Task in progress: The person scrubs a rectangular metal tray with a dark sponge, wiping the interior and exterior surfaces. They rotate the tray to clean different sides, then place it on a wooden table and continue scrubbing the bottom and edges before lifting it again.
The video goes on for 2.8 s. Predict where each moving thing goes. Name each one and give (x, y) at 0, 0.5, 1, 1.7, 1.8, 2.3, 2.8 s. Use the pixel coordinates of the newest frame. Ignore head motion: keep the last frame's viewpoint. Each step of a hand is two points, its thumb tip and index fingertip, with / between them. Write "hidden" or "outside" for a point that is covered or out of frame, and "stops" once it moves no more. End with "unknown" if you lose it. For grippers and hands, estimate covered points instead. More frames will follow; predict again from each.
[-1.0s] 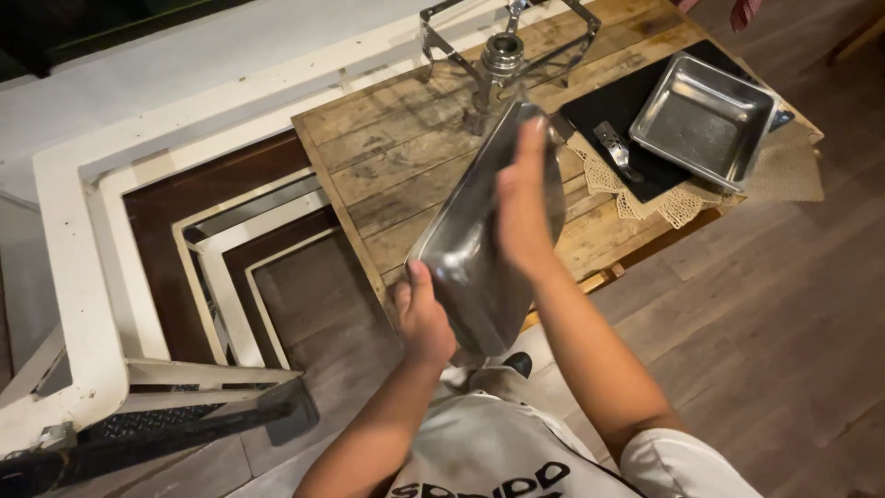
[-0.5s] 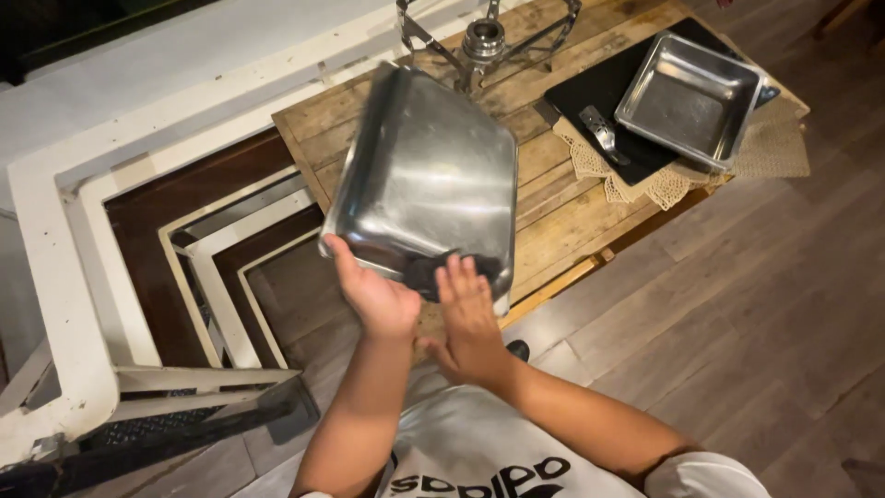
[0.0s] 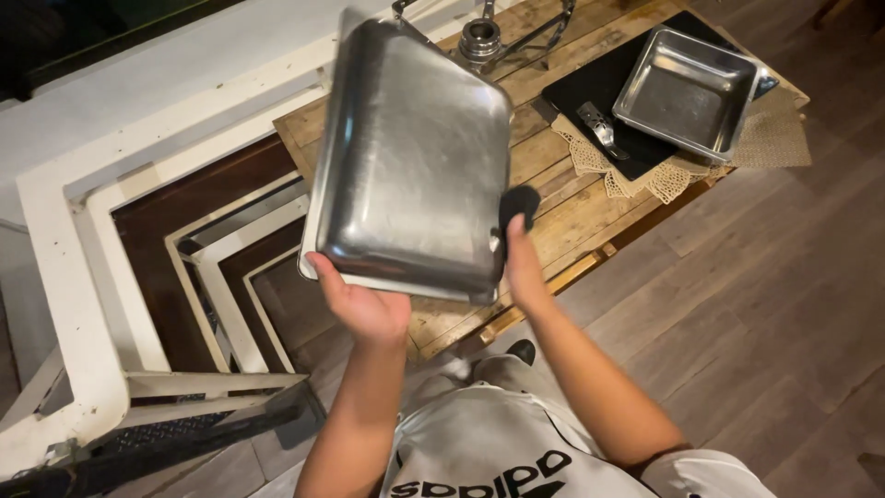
large rectangular metal tray: (412, 159) (485, 201) (450, 190) (412, 173) (395, 170) (450, 222) (460, 322)
dark sponge: (519, 208) (563, 178) (426, 282) (446, 301) (492, 268) (524, 250) (557, 231)
left hand: (308, 258)/(332, 214) (359, 333)/(380, 337) (341, 274)/(364, 257) (301, 292)/(328, 253) (271, 300)/(302, 247) (263, 330)/(312, 299) (350, 315)/(366, 316)
right hand: (520, 219)/(494, 219) (599, 123)/(560, 127) (413, 342)/(440, 264) (426, 358)/(438, 286) (457, 312)/(466, 272) (600, 182)/(553, 174) (554, 221)/(537, 216)

